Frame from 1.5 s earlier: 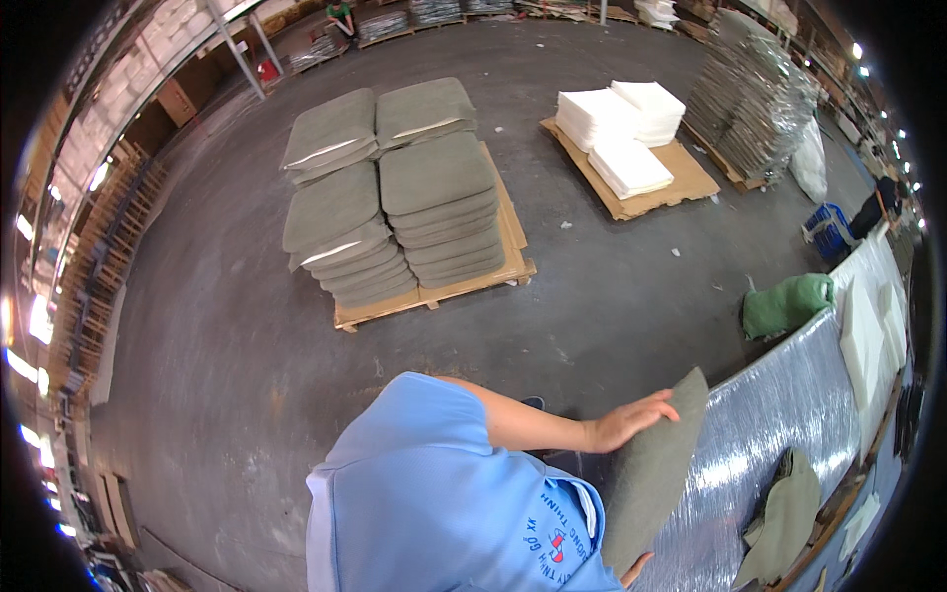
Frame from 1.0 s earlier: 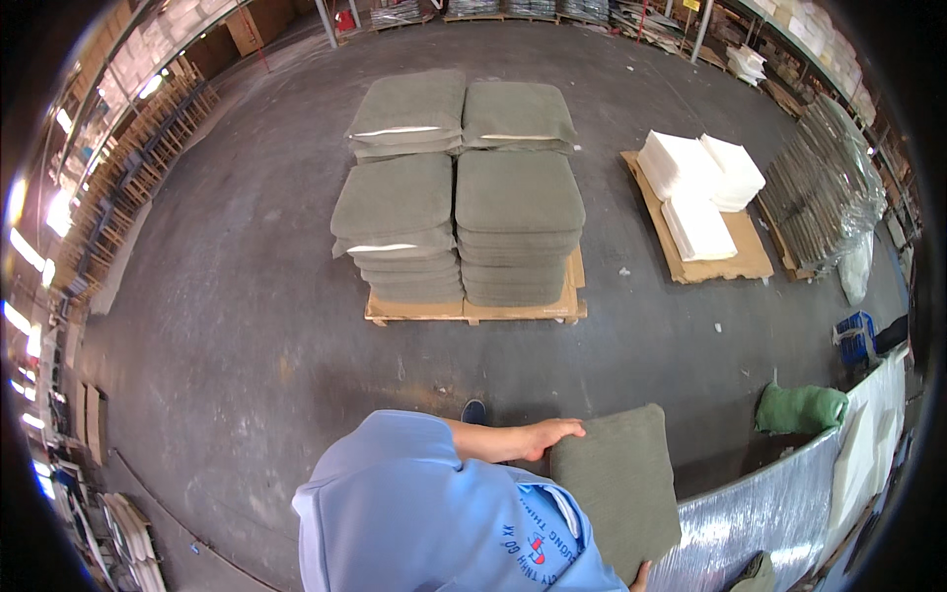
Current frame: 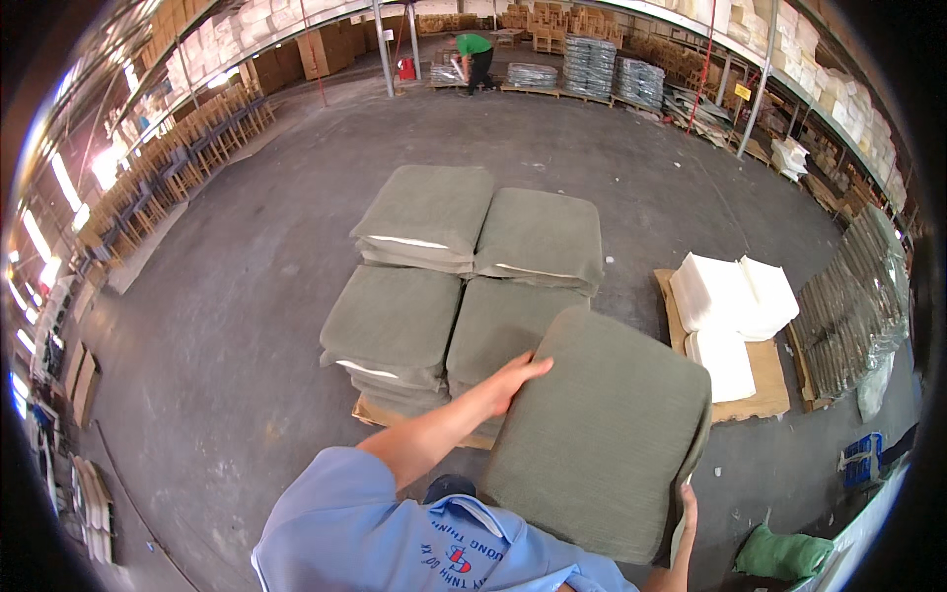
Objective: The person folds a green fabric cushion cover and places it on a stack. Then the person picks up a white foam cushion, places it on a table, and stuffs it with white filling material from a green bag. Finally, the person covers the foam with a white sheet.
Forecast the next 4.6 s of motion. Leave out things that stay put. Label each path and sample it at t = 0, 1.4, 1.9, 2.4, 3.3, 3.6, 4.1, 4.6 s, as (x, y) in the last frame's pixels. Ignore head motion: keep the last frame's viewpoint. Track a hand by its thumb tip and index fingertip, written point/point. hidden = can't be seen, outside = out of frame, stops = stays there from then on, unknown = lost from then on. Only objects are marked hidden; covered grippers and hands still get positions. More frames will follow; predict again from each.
green fabric-covered cushion: (599, 432) (563, 186) (543, 228) (549, 223) (551, 230) stops
left hand: (554, 361)/(551, 360) (380, 151)/(378, 101) (383, 146)/(370, 103) (470, 359)/(473, 344) (482, 312)/(471, 329) (472, 315)/(460, 324) (451, 383)/(458, 393) (455, 376)/(460, 382)
right hand: (686, 484)/(672, 470) (562, 212)/(560, 211) (540, 249)/(542, 251) (530, 251)/(533, 258) (604, 414)/(592, 414) (567, 426)/(558, 423) (572, 378)/(562, 385) (573, 371)/(561, 383)

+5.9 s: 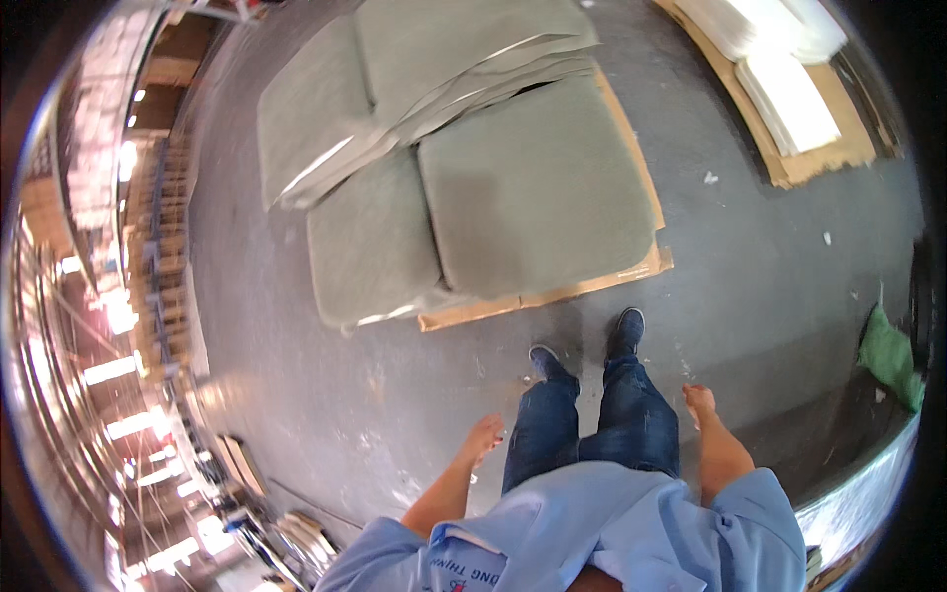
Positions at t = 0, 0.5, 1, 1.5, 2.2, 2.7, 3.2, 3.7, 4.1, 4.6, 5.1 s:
white foam cushion: (789, 101) (789, 101) (789, 101) (789, 101) (789, 101) (789, 101) (789, 101) (782, 90) (791, 85) (796, 77) (826, 69)
left hand: (506, 415)/(505, 410) (439, 460)/(442, 449) (502, 454)/(504, 451) (710, 381)/(703, 371) unknown
right hand: (683, 383)/(687, 388) (629, 408)/(633, 402) (711, 495)/(712, 490) (792, 506)/(791, 502) (813, 472)/(803, 479) unknown

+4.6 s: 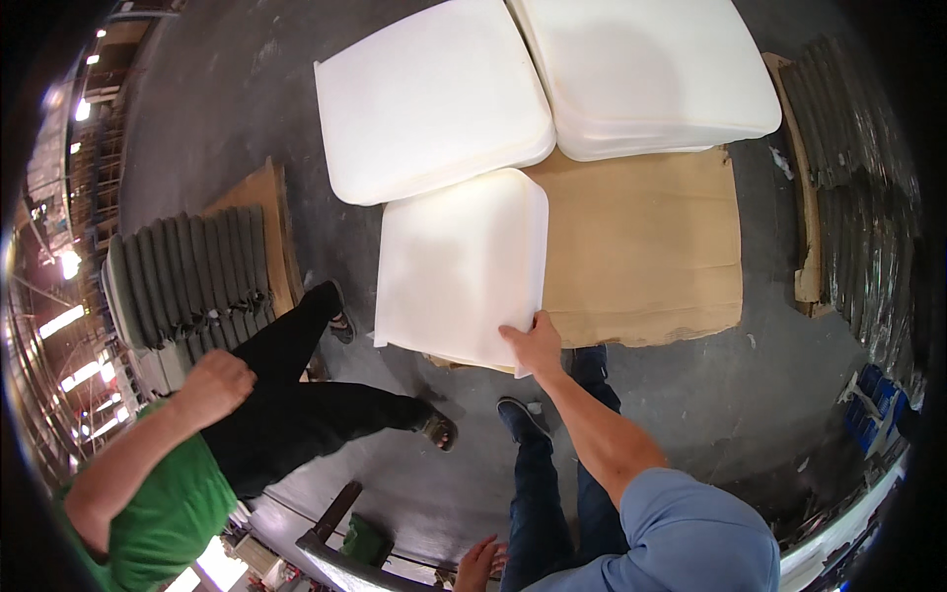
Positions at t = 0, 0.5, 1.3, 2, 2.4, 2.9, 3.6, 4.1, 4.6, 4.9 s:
white foam cushion: (456, 269) (489, 295) (407, 353) (346, 445) (373, 513) (459, 569) outside outside outside outside
white foam cushion: hidden (545, 266) (498, 292) (530, 280) (417, 95) (721, 140) stops
left hand: (497, 542)/(496, 533) (517, 486)/(504, 466) (438, 370)/(413, 356) (368, 461)/(366, 442) (415, 521)/(397, 501) outside/(453, 563) outside outside outside outside
right hand: (504, 327)/(528, 317) (535, 367)/(558, 354) (498, 338)/(539, 297) (578, 385)/(594, 322) (541, 39)/(601, 26) (421, 313)/(464, 374) (417, 573)/(431, 561) outside outside outside

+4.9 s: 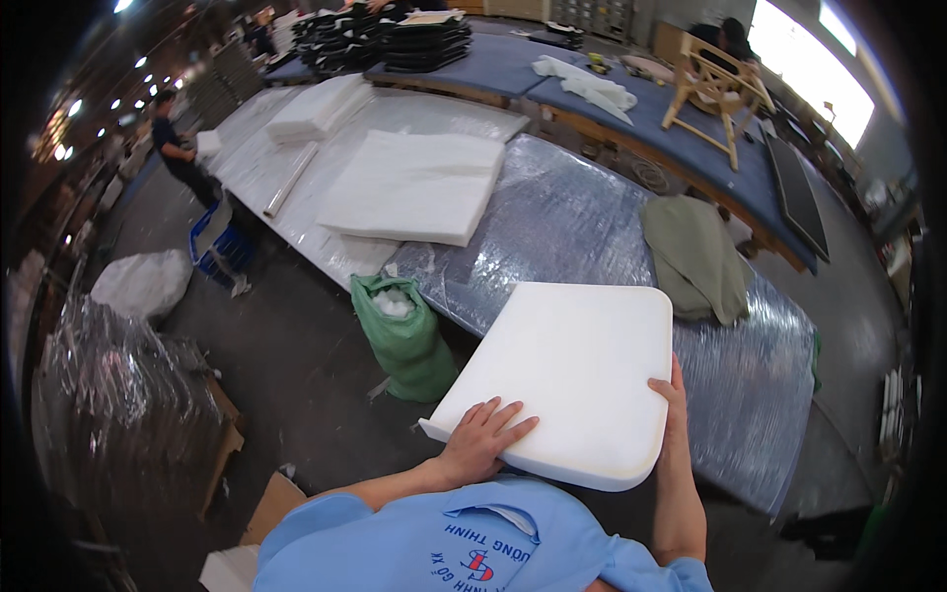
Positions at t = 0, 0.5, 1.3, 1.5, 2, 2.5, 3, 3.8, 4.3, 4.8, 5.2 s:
white foam cushion: (567, 382) (567, 314) (587, 323) (609, 315) (600, 319) (600, 306) stops
left hand: (502, 454)/(535, 420) (524, 366)/(518, 344) (565, 361)/(556, 370) (624, 398)/(621, 399) (445, 357)/(448, 359) (383, 325)/(373, 333) (378, 335)/(379, 332) (375, 341)/(372, 339) (383, 310)/(370, 296) (394, 305)/(380, 288) (391, 286)/(388, 286)
right hand: (654, 383)/(666, 349) (655, 282)/(662, 271) (643, 349)/(643, 342) (672, 333)/(684, 314) (643, 365)/(661, 335) (505, 338)/(511, 325) (382, 303)/(374, 298) (393, 304)/(392, 302) (402, 271)/(404, 272) (397, 259)/(398, 262) (392, 270)/(393, 276)

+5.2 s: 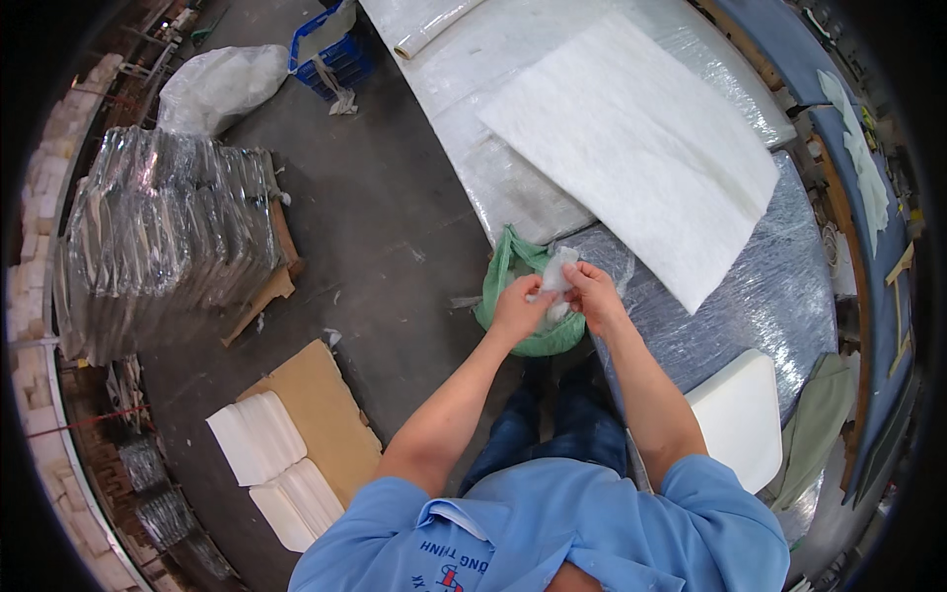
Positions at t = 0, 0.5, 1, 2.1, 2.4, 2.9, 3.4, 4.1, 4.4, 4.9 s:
tuft of white filling: (556, 277) (534, 288) (533, 290) (571, 287) (581, 290) (573, 291) (576, 306) (581, 289) (590, 284) (584, 293)
left hand: (553, 294)/(547, 280) (510, 291)/(517, 286) (497, 287)/(508, 283) (564, 289)/(567, 287) (565, 263)/(573, 266) (552, 247)/(552, 252) (578, 286)/(581, 279) (560, 255)/(566, 254) (553, 254)/(572, 255) (563, 263)/(576, 261)
right hand: (565, 268)/(561, 270) (550, 290)/(548, 276) (546, 292)/(548, 287) (599, 261)/(595, 268) (605, 264)/(598, 267) (608, 300)/(610, 302) (585, 310)/(582, 304) (600, 311)/(603, 319) (631, 294)/(631, 299) (606, 293)/(599, 284)

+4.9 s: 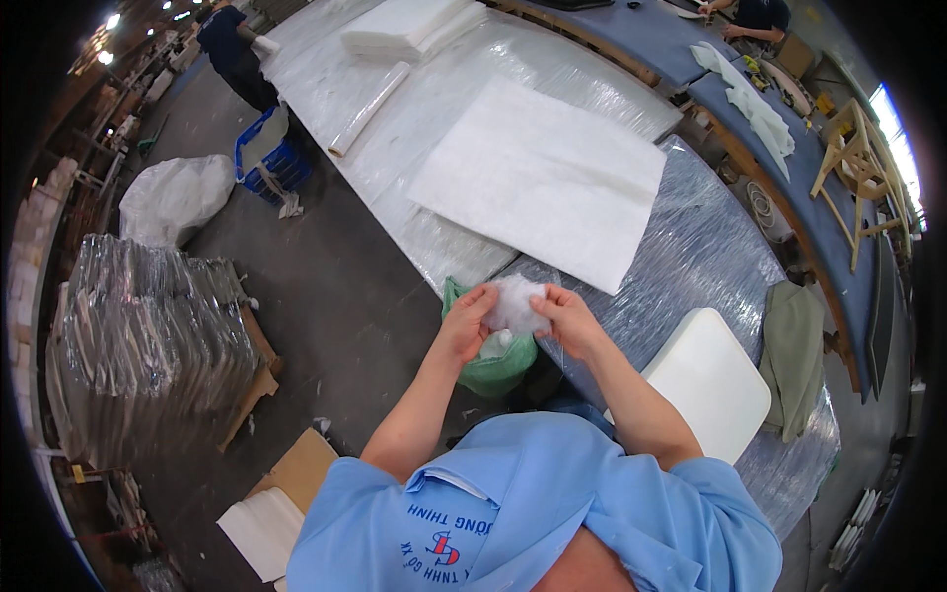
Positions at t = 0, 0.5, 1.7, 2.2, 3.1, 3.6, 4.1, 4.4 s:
strip of white filling: hidden hidden hidden hidden (484, 326) (486, 327) (479, 315) (432, 304)
left hand: (491, 287)/(503, 284) (480, 360)/(479, 337) (479, 387)/(473, 370) (483, 387)/(474, 369) (473, 330)/(471, 321) (483, 333)/(472, 317) (463, 301)/(463, 310) (410, 295)/(413, 296)
right hand: (530, 299)/(525, 295) (523, 296)/(511, 286) (456, 334)/(457, 332) (468, 342)/(466, 341) (479, 342)/(482, 305) (497, 310)/(487, 301) (484, 329)/(481, 304) (480, 336)/(478, 330)

